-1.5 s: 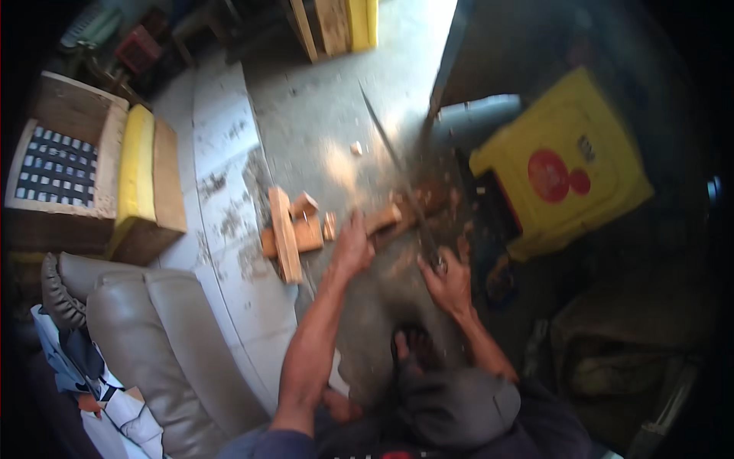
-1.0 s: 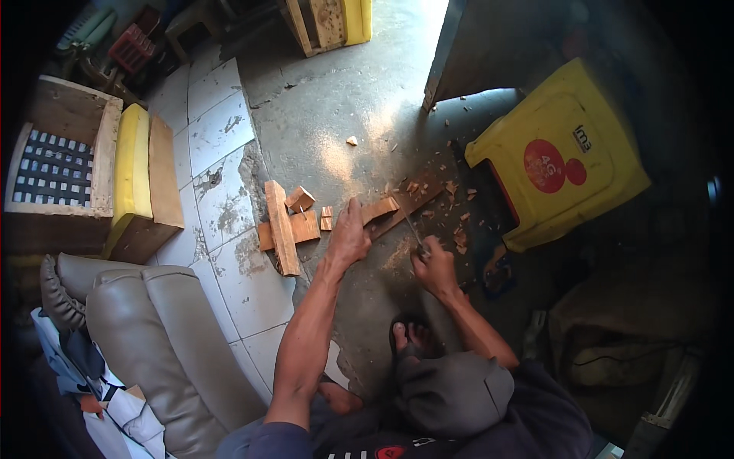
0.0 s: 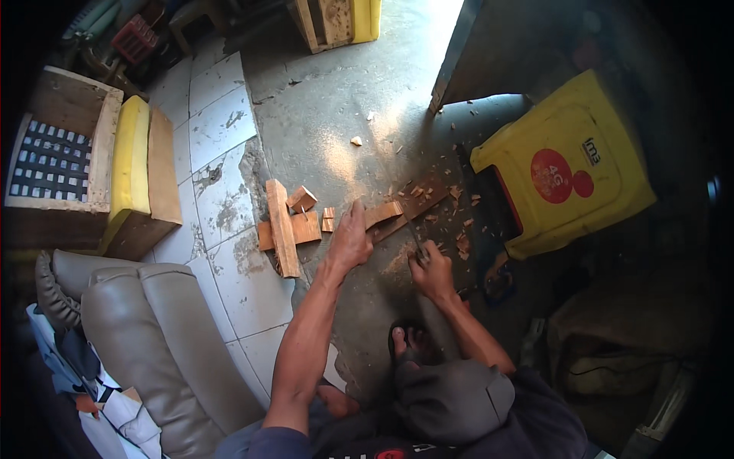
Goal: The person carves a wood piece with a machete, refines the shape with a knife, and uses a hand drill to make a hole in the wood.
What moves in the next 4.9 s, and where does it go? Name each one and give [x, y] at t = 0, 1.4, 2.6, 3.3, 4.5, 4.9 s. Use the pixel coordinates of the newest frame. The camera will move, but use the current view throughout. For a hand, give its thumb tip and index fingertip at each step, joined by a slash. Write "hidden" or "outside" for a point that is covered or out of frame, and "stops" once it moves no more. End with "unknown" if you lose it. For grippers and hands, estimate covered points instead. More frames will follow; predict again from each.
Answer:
long machete with wooden handle: [404, 213] [404, 178] [402, 190] [404, 169] [396, 184] [400, 162]
left hand: [371, 230]/[362, 209] [366, 240]/[354, 216] [366, 235]/[355, 216] [364, 236]/[356, 215] [363, 234]/[351, 214] [364, 239]/[352, 220]
right hand: [412, 253]/[421, 250] [421, 265]/[431, 265] [417, 253]/[429, 254] [419, 252]/[427, 253] [415, 255]/[424, 255] [421, 260]/[429, 259]

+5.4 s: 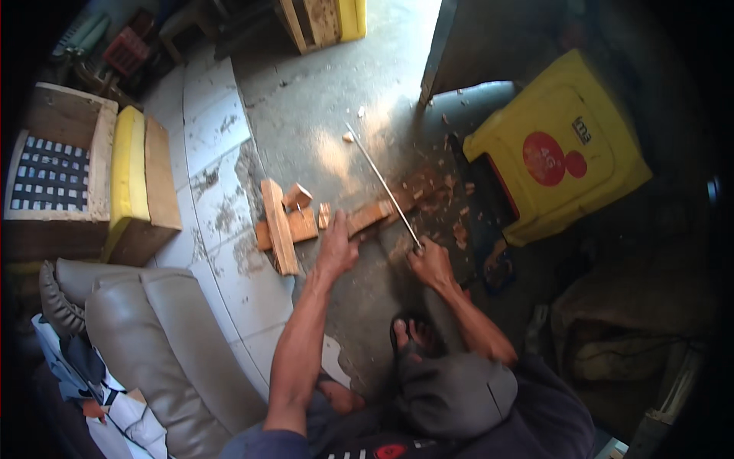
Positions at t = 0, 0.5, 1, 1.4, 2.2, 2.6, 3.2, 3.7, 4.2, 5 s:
long machete with wooden handle: [387, 190] [397, 176] [363, 176] [399, 175] [403, 185] [400, 199] [401, 195] [391, 218] [367, 190] [379, 170]
left hand: [360, 234]/[346, 211] [358, 236]/[344, 211] [356, 236]/[344, 216] [356, 238]/[342, 217] [353, 239]/[335, 217] [352, 239]/[336, 219] [351, 240]/[336, 224] [348, 243]/[334, 230] [349, 237]/[333, 221] [348, 241]/[330, 218]
right hand: [409, 253]/[419, 252] [409, 249]/[419, 250] [406, 253]/[413, 252] [414, 253]/[422, 250] [412, 256]/[418, 254] [408, 270]/[414, 276] [407, 264]/[411, 270] [409, 258]/[418, 253] [405, 252]/[412, 247] [406, 248]/[413, 244]

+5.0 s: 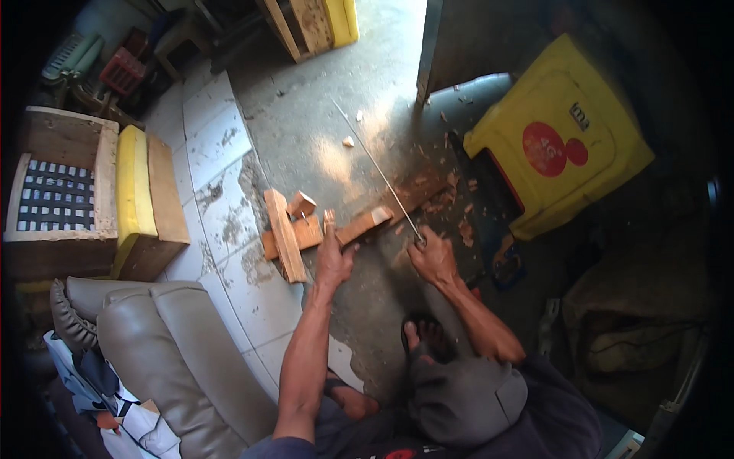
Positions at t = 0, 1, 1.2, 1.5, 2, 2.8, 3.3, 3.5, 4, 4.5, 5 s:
long machete with wooden handle: [380, 173] [347, 185] [381, 200] [407, 196] [379, 202] [395, 195] [379, 197] [374, 198] [390, 192] [388, 176] [382, 177]

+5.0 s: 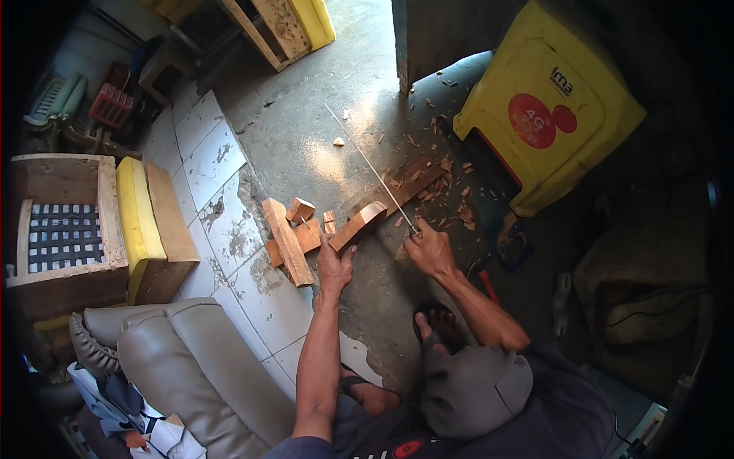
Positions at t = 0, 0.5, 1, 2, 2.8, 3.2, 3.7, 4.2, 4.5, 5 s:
long machete with wooden handle: [374, 172] [380, 193] [386, 187] [358, 175] [380, 192] [386, 178] [370, 169] [378, 186] stops
short wood piece with rounded end: [356, 226] [355, 226] [354, 232] [357, 231] [359, 233] [356, 232] [346, 212] stops
left hand: [353, 245]/[335, 236] [352, 245]/[334, 234] [354, 249]/[335, 246] [361, 250]/[338, 248] [363, 251]/[341, 253] [358, 248]/[336, 245] [331, 226]/[325, 210] [320, 227]/[321, 208] [326, 227]/[322, 213] [340, 234]/[325, 219]

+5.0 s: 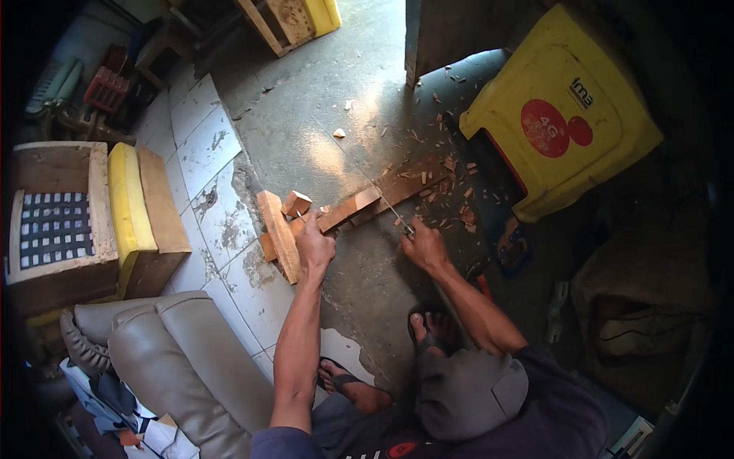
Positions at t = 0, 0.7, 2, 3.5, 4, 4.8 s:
long machete with wooden handle: [375, 187] [382, 174] [374, 168] [379, 187] [366, 151] [385, 167]
left hand: [336, 231]/[322, 214] [322, 229]/[321, 209] [332, 227]/[324, 212] [338, 231]/[322, 216] stops

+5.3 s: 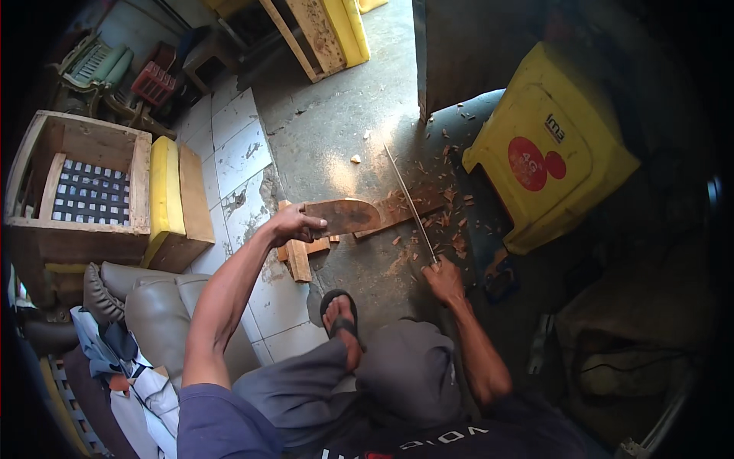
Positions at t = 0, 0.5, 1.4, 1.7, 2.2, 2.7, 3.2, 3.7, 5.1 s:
long machete with wooden handle: [413, 210] [444, 224] [428, 194] [361, 196] [358, 196] [355, 196] [362, 205] stops
short wood piece with rounded end: [339, 217] [373, 234] [388, 218] [380, 219] [379, 221] [378, 220] [387, 223] stops
left hand: [326, 224]/[324, 217] [382, 256]/[392, 262] [367, 221]/[358, 209] [340, 229]/[337, 216] [364, 233]/[356, 220] [368, 221]/[360, 208] [368, 206]/[375, 198] stops
right hand: [425, 267]/[433, 266] [449, 283]/[460, 283] [436, 246]/[452, 239] [405, 227]/[409, 208] [397, 218]/[399, 202] [392, 217]/[395, 204] [418, 223]/[428, 210] [412, 242]/[422, 220] [412, 244]/[421, 219]

